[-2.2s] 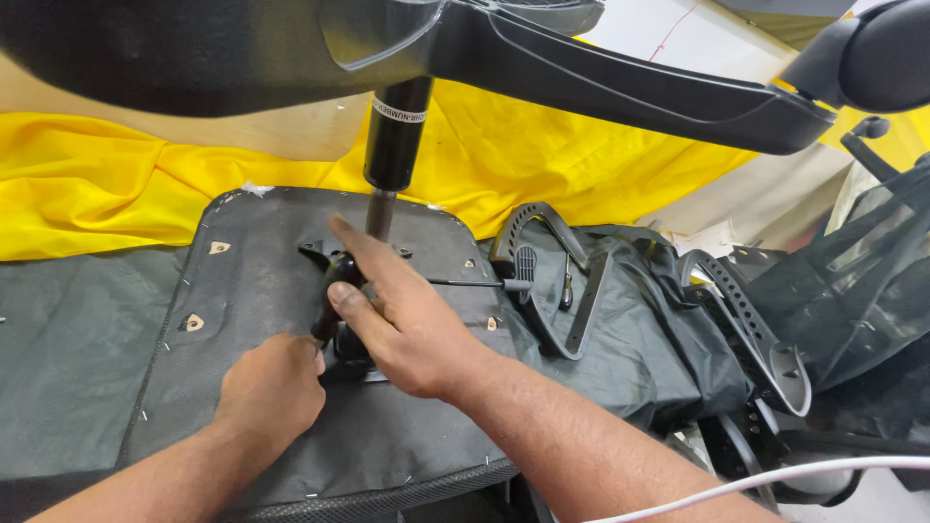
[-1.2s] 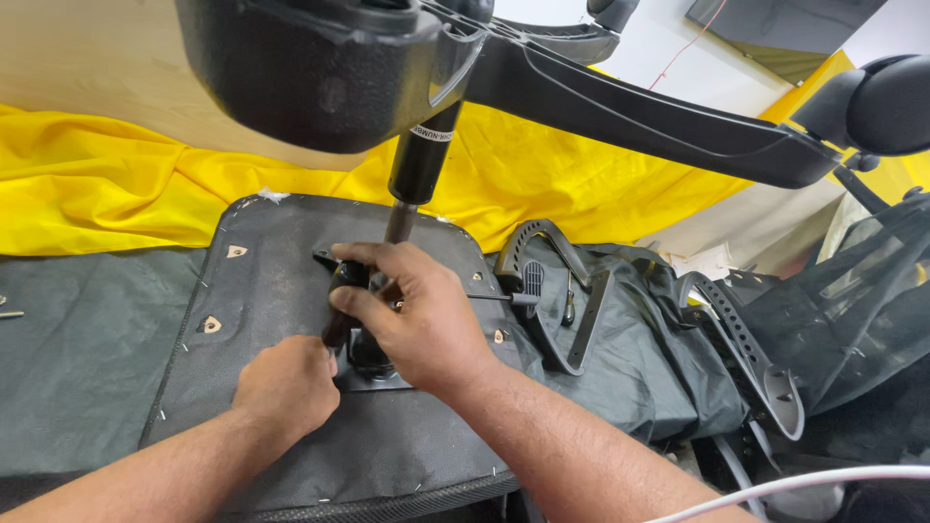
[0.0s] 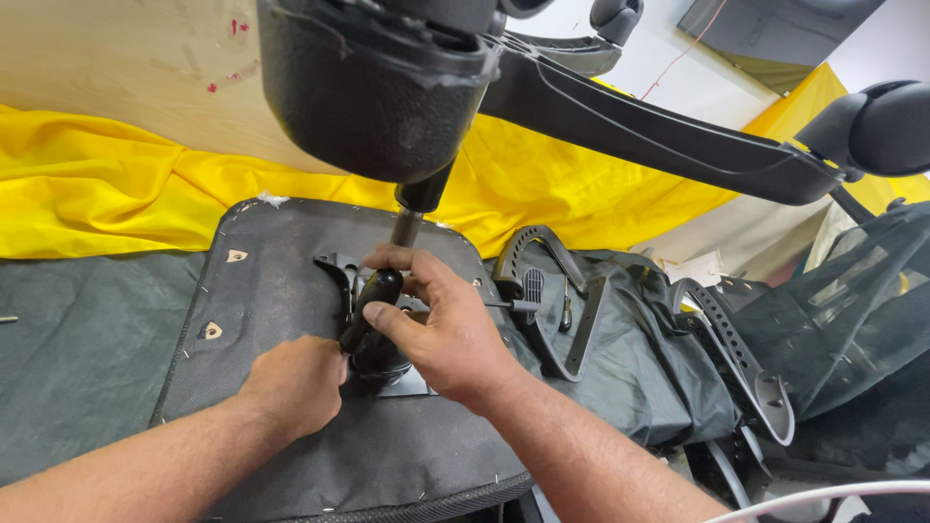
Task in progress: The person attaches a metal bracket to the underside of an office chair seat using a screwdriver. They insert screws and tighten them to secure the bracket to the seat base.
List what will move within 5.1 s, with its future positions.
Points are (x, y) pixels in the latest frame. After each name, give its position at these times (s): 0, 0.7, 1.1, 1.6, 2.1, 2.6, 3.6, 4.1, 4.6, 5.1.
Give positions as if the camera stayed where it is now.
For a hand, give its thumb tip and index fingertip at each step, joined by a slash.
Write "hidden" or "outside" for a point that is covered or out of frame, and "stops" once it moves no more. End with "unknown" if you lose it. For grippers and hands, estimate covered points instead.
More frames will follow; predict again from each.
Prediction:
black-handled screwdriver: (362, 321) (360, 319) (349, 321) (342, 323) (337, 324) (342, 322) (342, 324) (351, 318) (347, 323) (342, 329)
right hand: (375, 312)/(371, 261) (367, 304)/(373, 257) (350, 306)/(348, 241) (337, 293)/(333, 232) (338, 300)/(334, 235) (351, 298)/(343, 247) (343, 314)/(354, 250) (341, 311)/(356, 253) (352, 301)/(340, 254) (345, 315)/(348, 270)

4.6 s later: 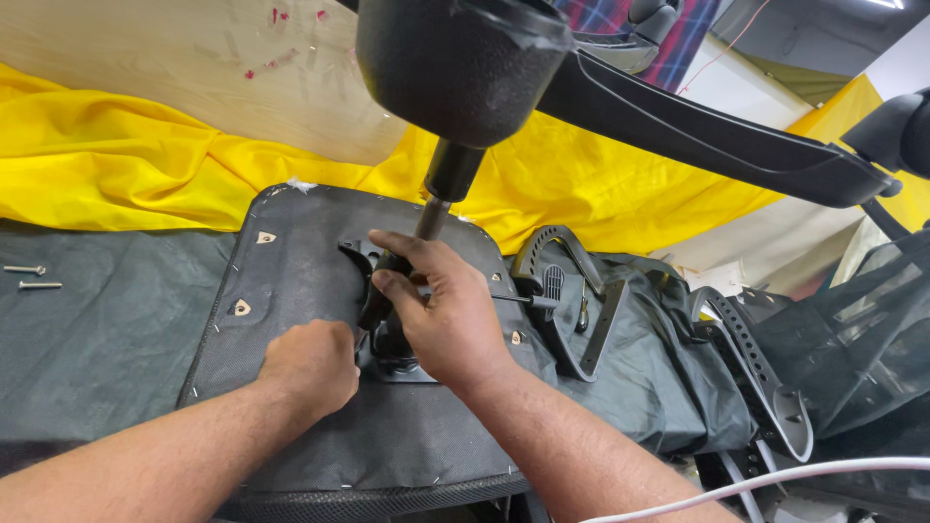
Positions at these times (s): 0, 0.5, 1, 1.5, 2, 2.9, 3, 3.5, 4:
black-handled screwdriver: (376, 304) (371, 308) (370, 308) (366, 315) (374, 329) (372, 326) (369, 325) (382, 333) (393, 351)
left hand: (346, 369)/(338, 360) (341, 361)/(343, 365) (343, 365)/(342, 361) (344, 380)/(344, 371) (343, 390)/(346, 361) (337, 372)/(337, 379) (336, 373)/(336, 380) (346, 377)/(337, 373) (344, 379)/(333, 373)
right hand: (382, 283)/(375, 235) (375, 295)/(381, 252) (373, 301)/(369, 252) (361, 304)/(378, 259) (378, 312)/(395, 257) (372, 314)/(390, 258) (374, 316)/(392, 260) (393, 324)/(410, 270) (402, 351)/(422, 299)

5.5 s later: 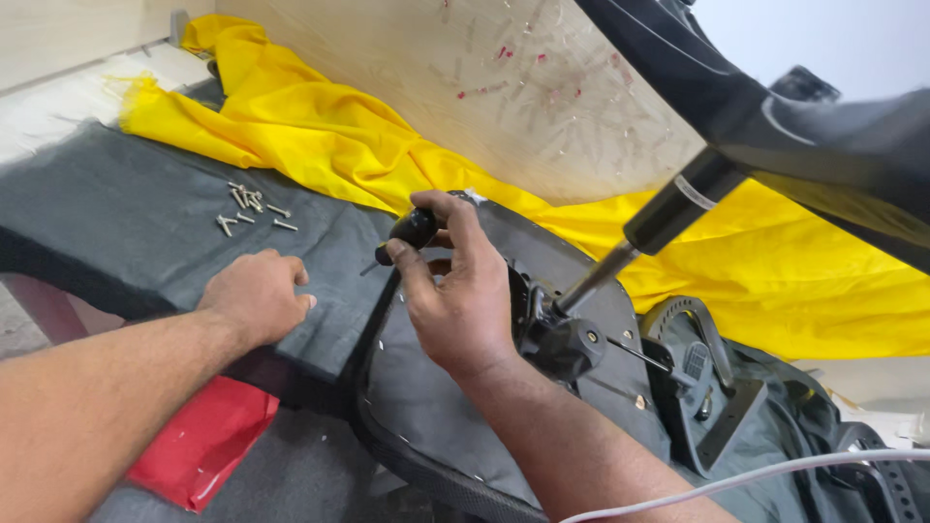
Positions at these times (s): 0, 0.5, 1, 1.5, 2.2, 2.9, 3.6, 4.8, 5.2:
black-handled screwdriver: (398, 243) (449, 292) (511, 329) (635, 411) (691, 423) (710, 419) (706, 408) (649, 363) (645, 363)
metal screw: hidden hidden (352, 265) (548, 399) hidden hidden (557, 393) hidden hidden
left hand: (308, 300)/(298, 279) (288, 274)/(280, 254) (349, 284)/(339, 271) (547, 400)/(542, 388) (567, 397)/(563, 386) (561, 393)/(558, 385) (580, 406)/(568, 396) stops
right hand: (392, 247)/(417, 203) (446, 295)/(484, 266) (518, 334)/(545, 300) (658, 396)/(684, 350) (740, 415)/(759, 390) (756, 409)/(783, 383) (751, 398)/(780, 369) (658, 340)/(690, 294) (647, 342)/(692, 296)

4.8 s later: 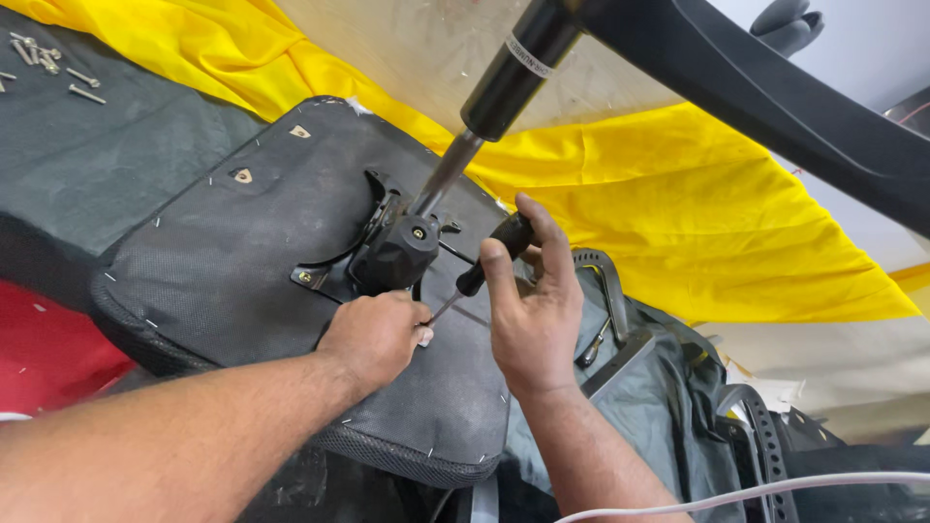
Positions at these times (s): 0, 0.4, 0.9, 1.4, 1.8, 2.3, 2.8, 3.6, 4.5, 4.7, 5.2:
black-handled screwdriver: (477, 275) (478, 279) (471, 275) (491, 267) (497, 269) (496, 273) (482, 273) (488, 283) (462, 269) (476, 270) (478, 276)
left hand: (428, 335)/(424, 326) (432, 340)/(424, 329) (430, 339)/(422, 335) (428, 338)/(426, 332) (427, 340)/(425, 332) (433, 338)/(425, 332) (432, 336)/(423, 330) (427, 342)/(427, 330) (391, 336)/(407, 335) (395, 340)/(406, 340) (424, 340)/(414, 334)
right hand: (485, 250)/(521, 203) (481, 256)/(528, 209) (462, 265)/(520, 207) (482, 261)/(537, 200) (502, 266)/(561, 205) (479, 289)/(479, 264) (470, 291)/(465, 266) (451, 293)/(478, 278) (429, 287)/(448, 278) (445, 284)/(457, 265) (443, 287)/(473, 268)

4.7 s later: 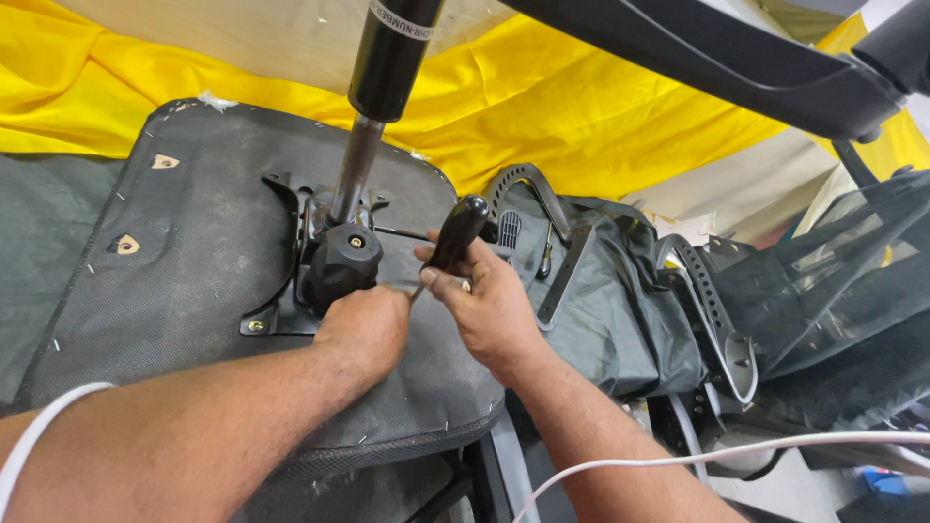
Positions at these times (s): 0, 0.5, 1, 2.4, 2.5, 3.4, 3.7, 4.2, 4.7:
black-handled screwdriver: (445, 251) (446, 253) (457, 255) (466, 268) (471, 272) (470, 260) stops
left hand: (386, 328)/(394, 323) (412, 319)/(399, 316) (417, 324)/(405, 315) (416, 324)/(398, 318) (414, 324)/(397, 319) (421, 323)/(402, 314) stops
right hand: (422, 274)/(424, 251) (420, 276)/(438, 247) (429, 279)/(445, 250) (451, 288)/(454, 259) (455, 290)/(458, 259) (453, 282)/(459, 257) (457, 275)/(458, 252) (463, 263)/(467, 243) (455, 273)/(465, 241)

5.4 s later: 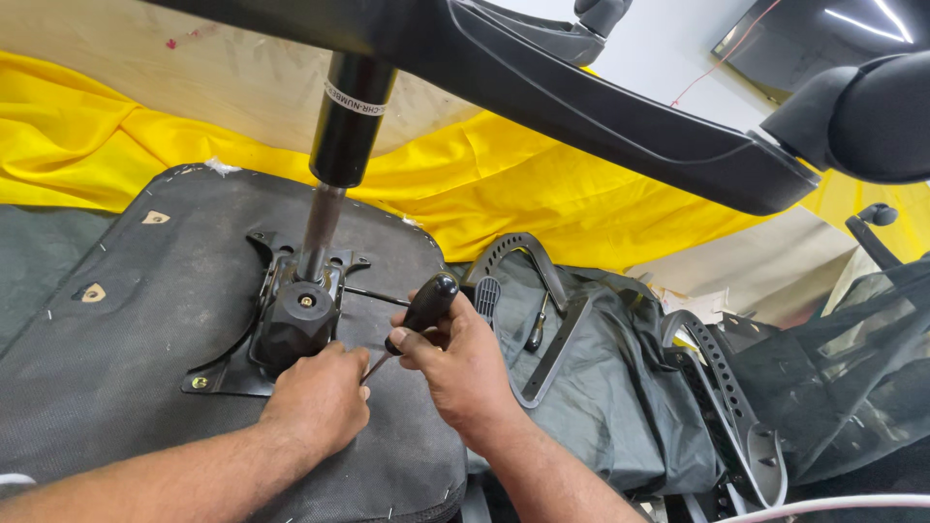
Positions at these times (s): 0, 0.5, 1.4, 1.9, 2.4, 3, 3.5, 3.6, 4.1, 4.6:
black-handled screwdriver: (414, 320) (418, 319) (417, 317) (398, 297) (388, 301) (395, 307) (398, 304) (402, 305) (395, 297) (397, 299)
right hand: (396, 334)/(410, 301) (399, 333)/(422, 305) (383, 334)/(406, 301) (387, 320)/(393, 289) (378, 325)/(379, 304) (366, 330)/(382, 322) (372, 327)/(384, 308) (373, 322)/(383, 295) (375, 320)/(377, 292) (372, 325)/(387, 310)

